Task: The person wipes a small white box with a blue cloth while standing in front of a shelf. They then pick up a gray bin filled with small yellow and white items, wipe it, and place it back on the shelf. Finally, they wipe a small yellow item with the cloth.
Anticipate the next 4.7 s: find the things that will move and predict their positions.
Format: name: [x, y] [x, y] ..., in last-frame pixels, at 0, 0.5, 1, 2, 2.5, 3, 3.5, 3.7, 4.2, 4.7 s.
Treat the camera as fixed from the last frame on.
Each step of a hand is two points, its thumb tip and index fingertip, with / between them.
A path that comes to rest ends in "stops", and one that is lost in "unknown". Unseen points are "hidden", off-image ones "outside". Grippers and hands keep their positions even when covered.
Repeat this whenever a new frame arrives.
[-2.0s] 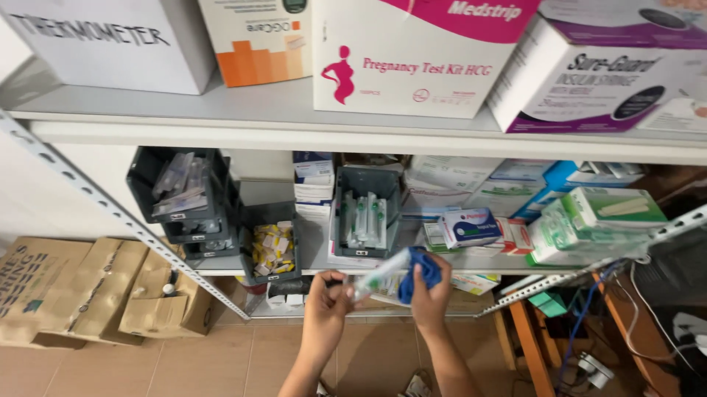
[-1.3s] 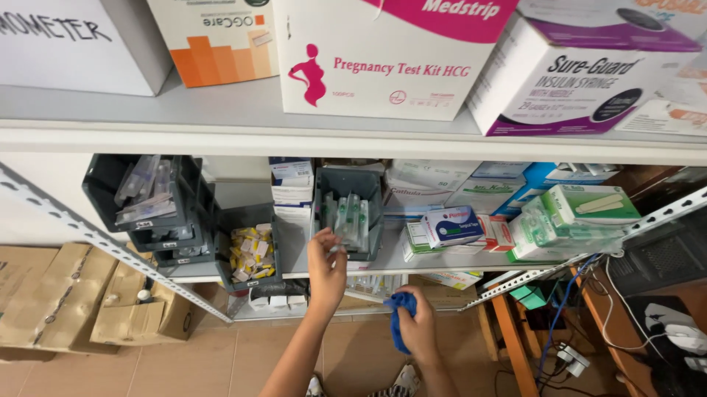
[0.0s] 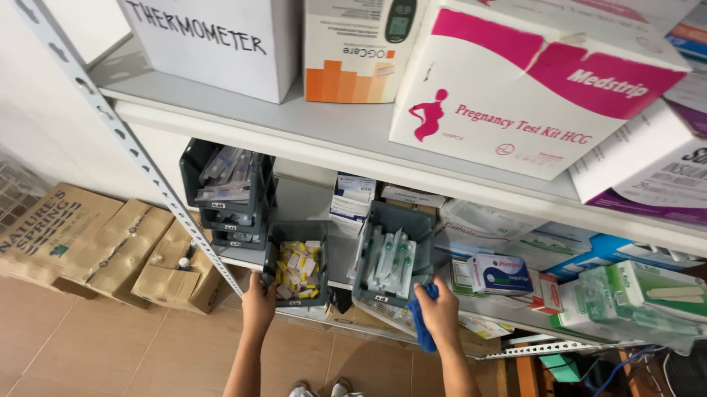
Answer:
blue cloth: [422, 318] [338, 318] [310, 306] [310, 287] [308, 261] [294, 298] [293, 268] [289, 261] [408, 348] outside
gray bin of wrapped syringes: [393, 256] [306, 256] [280, 257] [291, 237] [295, 214] [292, 209] [297, 195] [307, 204] stops
gray bin for small yellow items: [298, 264] [230, 321] [186, 323] [194, 305] [187, 292] [190, 289] [167, 300] [186, 284] [355, 271] [513, 342]
pile of small yellow and white packets: [298, 269] [228, 328] [179, 331] [193, 310] [190, 297] [192, 294] [173, 304] [187, 289] [357, 280] [503, 343]
left hand: [273, 285]/[263, 277] [195, 344]/[185, 344] [152, 352]/[141, 348] [160, 331]/[152, 329] [156, 326]/[146, 325] [154, 322]/[144, 323] [132, 339]/[119, 341] [148, 319]/[137, 318] [321, 296]/[312, 290] [455, 344]/[451, 323]
right hand: [416, 285]/[422, 281] [334, 285]/[341, 282] [305, 275]/[315, 277] [309, 255]/[321, 254] [311, 232]/[322, 233] [274, 275]/[277, 258] [273, 244]/[285, 222] [270, 235]/[281, 216] [391, 298]/[411, 275] [504, 388]/[510, 393]

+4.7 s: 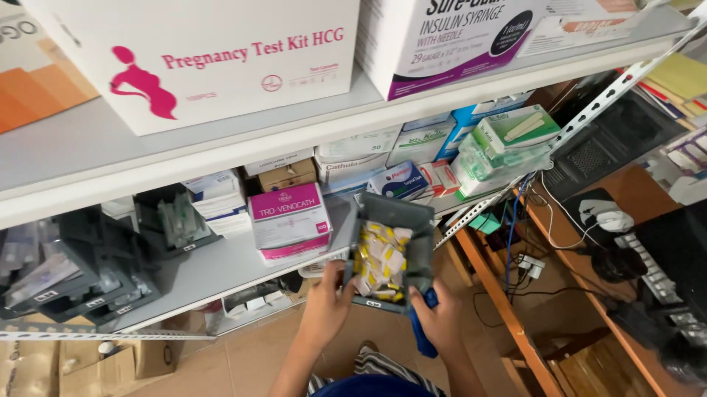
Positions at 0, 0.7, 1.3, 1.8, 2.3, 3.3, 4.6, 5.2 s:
blue cloth: [423, 326] [432, 309] [430, 311] [426, 308] [365, 307] [267, 282] [214, 270] [244, 283]
gray bin for small yellow items: [389, 254] [396, 254] [402, 256] [394, 251] [319, 259] [235, 265] [245, 239] [251, 237]
pile of small yellow and white packets: [381, 260] [385, 270] [395, 275] [391, 269] [333, 271] [283, 258] [265, 251] [266, 249]
pink and white Tro-Venocath box: [289, 221] [291, 217] [311, 224] [327, 207] [294, 207] stops
left hand: [353, 281]/[342, 265] [294, 245]/[271, 219] [306, 256]/[293, 238] [322, 235]/[310, 219] [263, 262]/[256, 243] [203, 278]/[210, 277] [222, 270]/[240, 261] [226, 268]/[251, 258]
right hand: [407, 290]/[415, 290] [419, 278]/[428, 282] [420, 280]/[428, 284] [417, 277]/[427, 279] [346, 284]/[351, 281] [234, 253]/[245, 242] [180, 247]/[190, 231] [232, 254]/[237, 243]

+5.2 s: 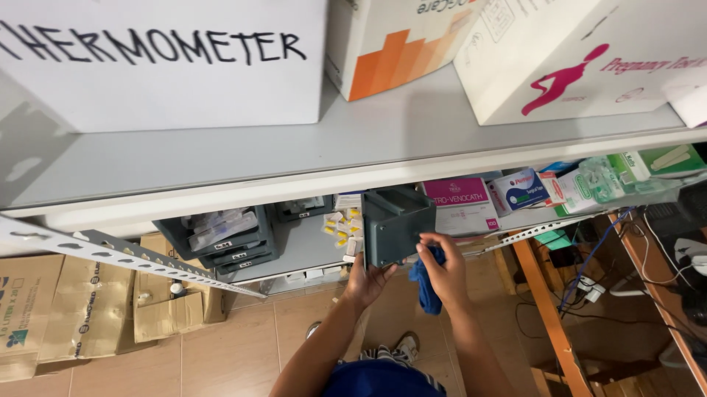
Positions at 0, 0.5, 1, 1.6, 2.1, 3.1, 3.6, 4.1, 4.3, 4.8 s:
blue cloth: [428, 280] [444, 318] [495, 335] [472, 381] [446, 369] outside outside outside outside outside
gray bin for small yellow items: [397, 225] [421, 243] [517, 224] outside stops
small yellow item in white wrapper: hidden hidden hidden [349, 351] [349, 351] [508, 382] hidden hidden hidden hidden
left hand: [360, 250]/[384, 245] [378, 260]/[378, 253] [470, 254]/[454, 228] [415, 339]/[397, 326] [387, 377]/[377, 361] [463, 346]/[466, 346] outside outside outside outside
right hand: [417, 247]/[421, 237] [455, 280]/[446, 276] [507, 293]/[497, 290] [441, 356]/[438, 352] [419, 351]/[419, 342] [490, 376]/[487, 363] outside outside outside outside

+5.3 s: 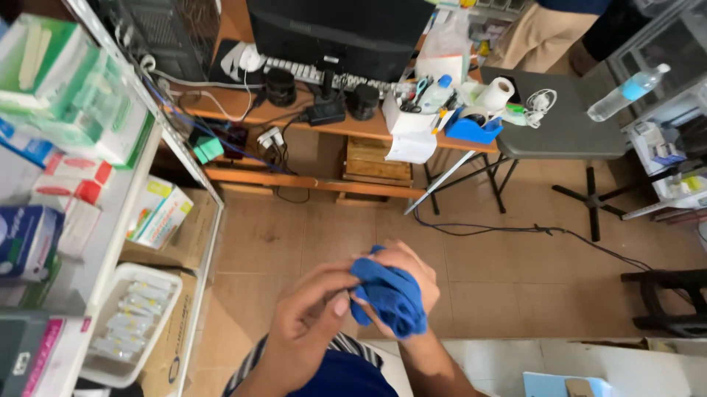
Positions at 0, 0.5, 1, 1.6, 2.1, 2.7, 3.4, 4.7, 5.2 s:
blue cloth: [388, 296] [378, 336] [402, 326] [337, 382] [439, 263] [415, 338] [405, 335] [408, 282] [422, 308]
small yellow item in white wrapper: hidden hidden hidden [316, 283] [372, 315] [355, 315] [329, 316] hidden hidden
left hand: [343, 300]/[358, 285] [324, 369]/[366, 309] [363, 321]/[372, 309] [306, 259]/[318, 251] [401, 295]/[394, 303] [237, 243]/[253, 261] [315, 268]/[331, 277] [404, 291]/[423, 222] [423, 321]/[441, 251]
right hand: [346, 294]/[365, 264] [355, 316]/[382, 284] [362, 317]/[387, 290] [322, 362]/[317, 345] [420, 247]/[432, 241] [436, 353]/[442, 340] [377, 315]/[415, 293] [386, 282]/[401, 243] [399, 302]/[406, 274]

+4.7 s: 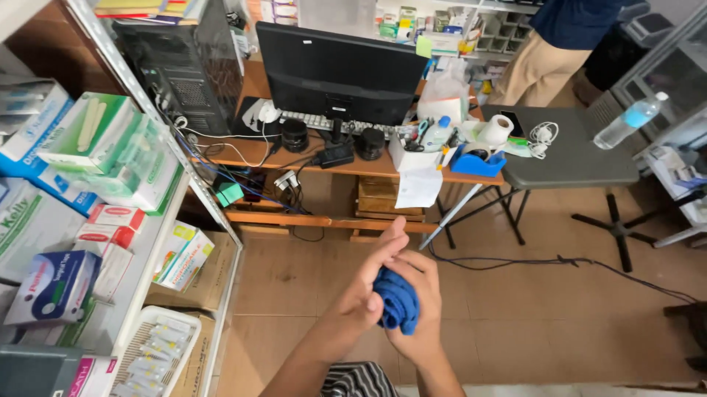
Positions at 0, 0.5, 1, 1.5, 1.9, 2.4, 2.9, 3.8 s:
blue cloth: [397, 299] [409, 324] [411, 348] [414, 349] [392, 361] [393, 367] [400, 365] [366, 339]
small yellow item in white wrapper: hidden hidden [385, 306] [385, 313] [368, 323] [361, 331] [372, 326] [344, 309]
left hand: [377, 300]/[404, 237] [393, 327]/[419, 264] [384, 320]/[393, 296] [380, 327]/[390, 304] [360, 347]/[368, 312] [362, 341]/[369, 316] [368, 339]/[375, 318] [337, 318]/[342, 304]
right hand: [376, 300]/[388, 261] [385, 318]/[393, 291] [386, 351]/[404, 302] [381, 336]/[403, 305] [352, 382]/[376, 331] [367, 391]/[376, 332] [369, 370]/[385, 328] [349, 338]/[354, 310]

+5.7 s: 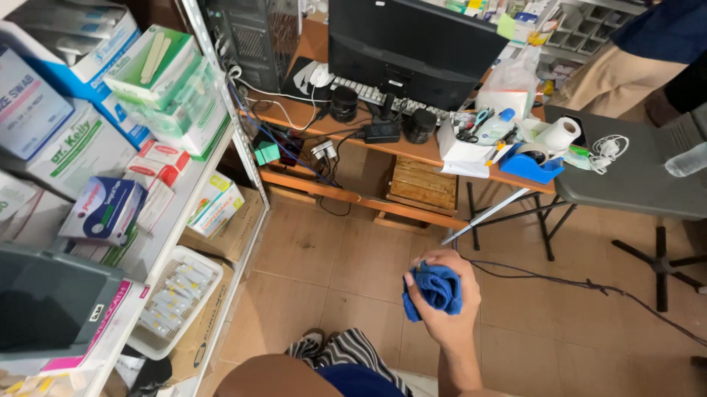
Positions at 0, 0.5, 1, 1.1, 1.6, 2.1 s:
blue cloth: [433, 291] [429, 301] [452, 333] [421, 331] [332, 348] [431, 384]
small yellow item in white wrapper: [420, 266] [414, 274] [400, 297] [396, 304] [300, 318] [399, 353]
right hand: [407, 275]/[431, 262] [402, 281]/[426, 268] [402, 317]/[432, 294] [386, 324]/[422, 296] [288, 346]/[320, 312] [396, 373]/[432, 341]

